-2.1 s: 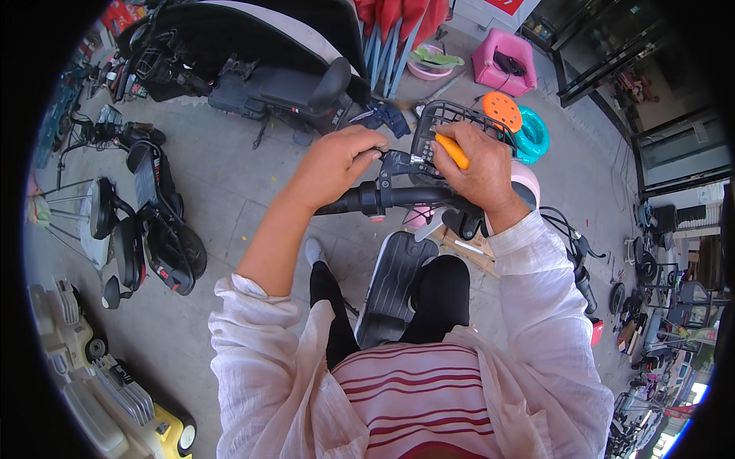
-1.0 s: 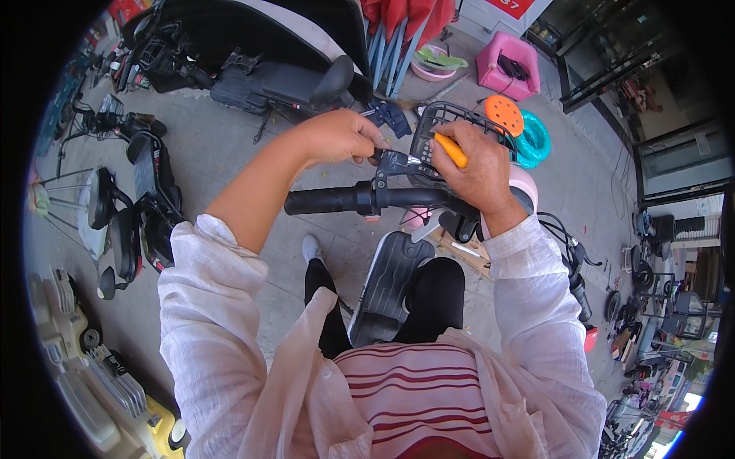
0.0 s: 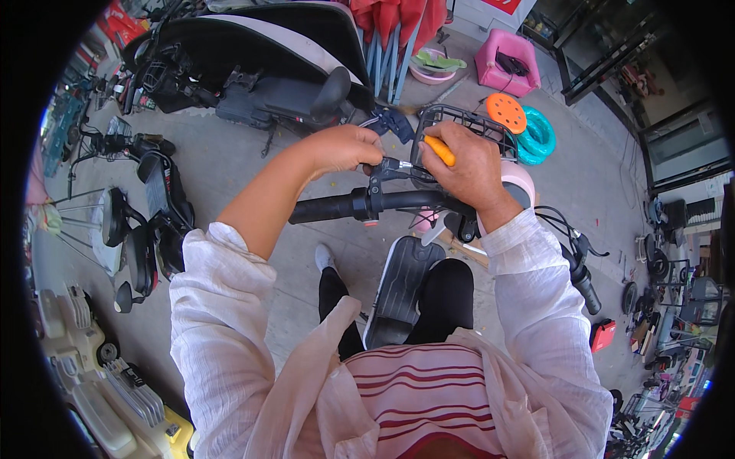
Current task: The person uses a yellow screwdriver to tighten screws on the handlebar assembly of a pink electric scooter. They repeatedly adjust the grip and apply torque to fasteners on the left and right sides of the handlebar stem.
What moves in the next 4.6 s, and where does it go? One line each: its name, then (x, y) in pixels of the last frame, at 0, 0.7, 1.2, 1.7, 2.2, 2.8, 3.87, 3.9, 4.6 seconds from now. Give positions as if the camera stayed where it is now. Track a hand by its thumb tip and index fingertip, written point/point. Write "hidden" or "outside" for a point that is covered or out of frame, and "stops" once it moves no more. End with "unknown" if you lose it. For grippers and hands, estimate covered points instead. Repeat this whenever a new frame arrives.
yellow-handled screwdriver: (439, 149) (437, 146) (453, 144) (452, 139) (441, 143) stops
left hand: (380, 159)/(380, 164) (383, 160)/(376, 165) (397, 159)/(392, 159) (402, 155)/(394, 153) (376, 163)/(378, 164) (380, 165)/(375, 165) (375, 170)/(375, 164) (374, 170)/(376, 164) (379, 160)/(377, 165)
right hand: (424, 147)/(434, 136) (422, 144)/(433, 134) (437, 137)/(441, 128) (438, 132)/(440, 124) (423, 141)/(433, 131) stops

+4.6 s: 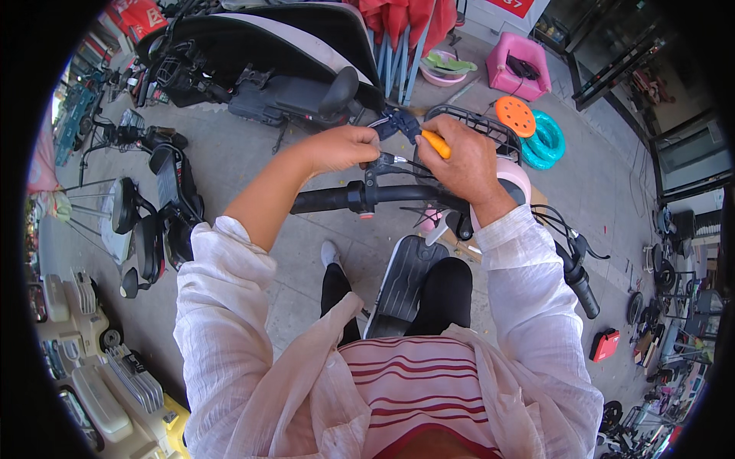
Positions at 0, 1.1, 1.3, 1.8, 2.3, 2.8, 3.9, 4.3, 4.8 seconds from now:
yellow-handled screwdriver: (434, 142) (455, 127) (449, 130) (454, 131) (455, 131) (447, 132) (444, 131) (439, 130) (438, 130)
left hand: (379, 155)/(378, 160) (340, 95)/(338, 99) (313, 122)/(347, 152) (145, 349)/(389, 299) (165, 321)/(322, 195) (398, 204)/(380, 137) (394, 195)/(385, 141) stops
right hand: (418, 140)/(431, 131) (438, 121)/(451, 113) (433, 124)/(444, 117) (436, 125)/(447, 118) (436, 126)/(447, 119) (432, 127)/(444, 118) (429, 127)/(440, 121) stops

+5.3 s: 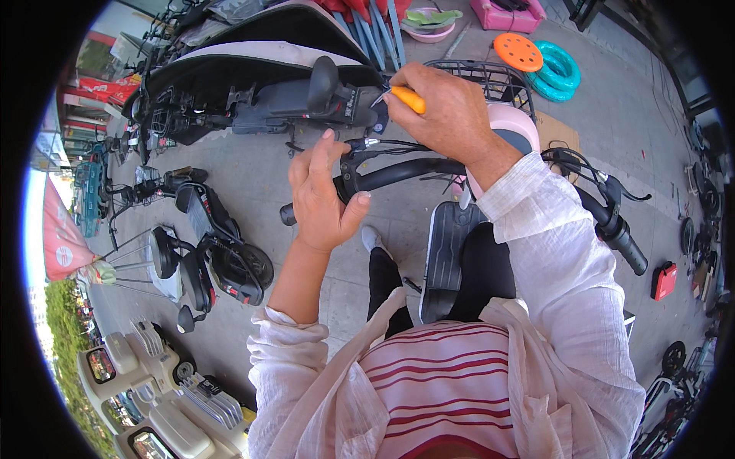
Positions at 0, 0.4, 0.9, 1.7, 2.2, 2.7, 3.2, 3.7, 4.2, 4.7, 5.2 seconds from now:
left hand: (375, 190)/(330, 131) (369, 187)/(323, 129) (379, 193)/(332, 131) (375, 197)/(336, 138) (375, 185)/(345, 136) (374, 104)/(360, 92) (310, 125)/(304, 149) (364, 165)/(353, 133) (369, 167)/(351, 132) (351, 155)/(346, 134) (355, 141)/(357, 143)

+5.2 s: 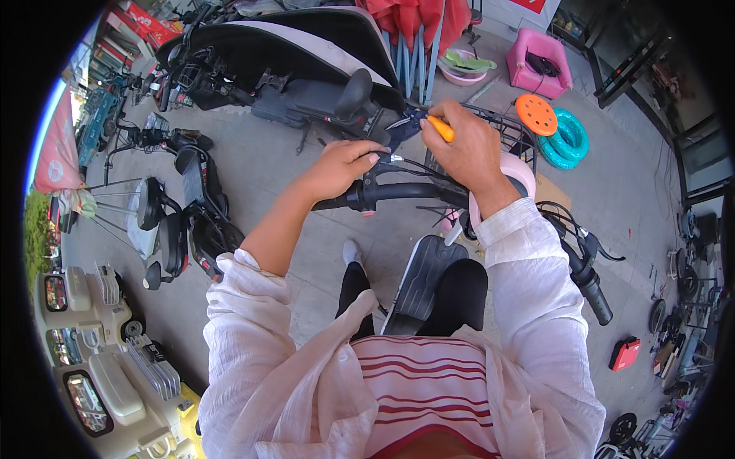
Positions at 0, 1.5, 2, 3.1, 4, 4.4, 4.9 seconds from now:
left hand: (381, 151)/(380, 154) (352, 167)/(368, 159) (376, 159)/(380, 149) (392, 142)/(386, 152) (295, 369)/(399, 370) (381, 189)/(376, 148) (388, 197)/(377, 156)

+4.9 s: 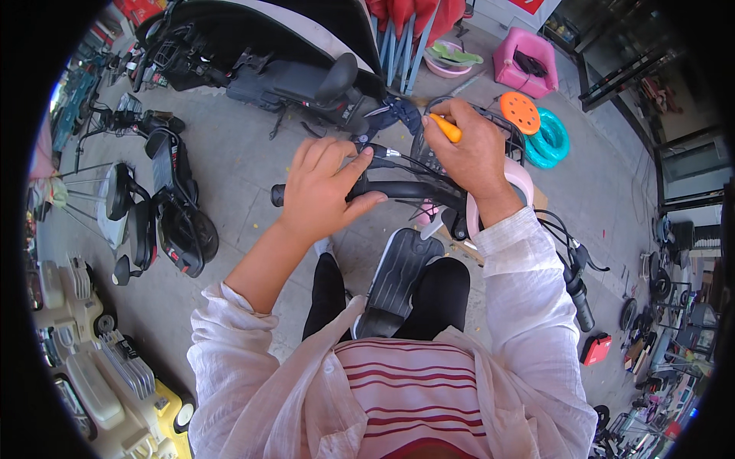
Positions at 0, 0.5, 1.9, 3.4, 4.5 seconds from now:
left hand: (376, 197)/(368, 151) (427, 177)/(423, 141) (384, 174)/(399, 147) (352, 157)/(342, 145) (359, 169)/(359, 146)

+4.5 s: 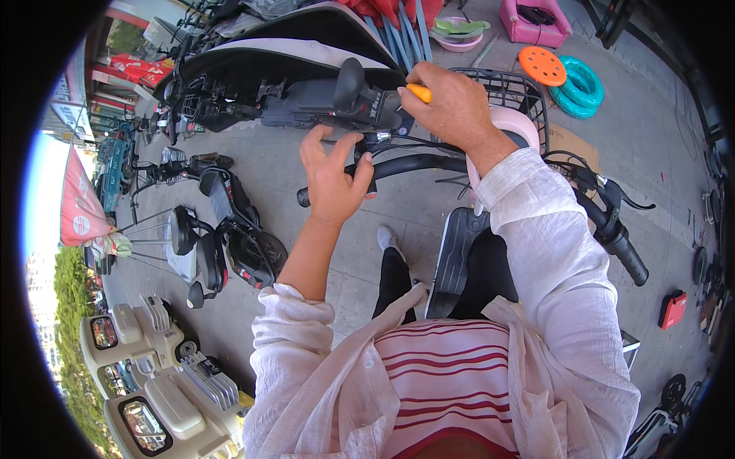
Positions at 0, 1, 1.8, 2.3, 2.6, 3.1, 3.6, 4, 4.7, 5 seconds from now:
left hand: (366, 158)/(358, 139) (366, 160)/(363, 139) (365, 159)/(362, 140) (365, 159)/(359, 143) (366, 159)/(359, 141) (366, 160)/(362, 144) (366, 161)/(363, 145) (366, 157)/(360, 141) (342, 102)/(344, 101) (412, 105)/(400, 110)

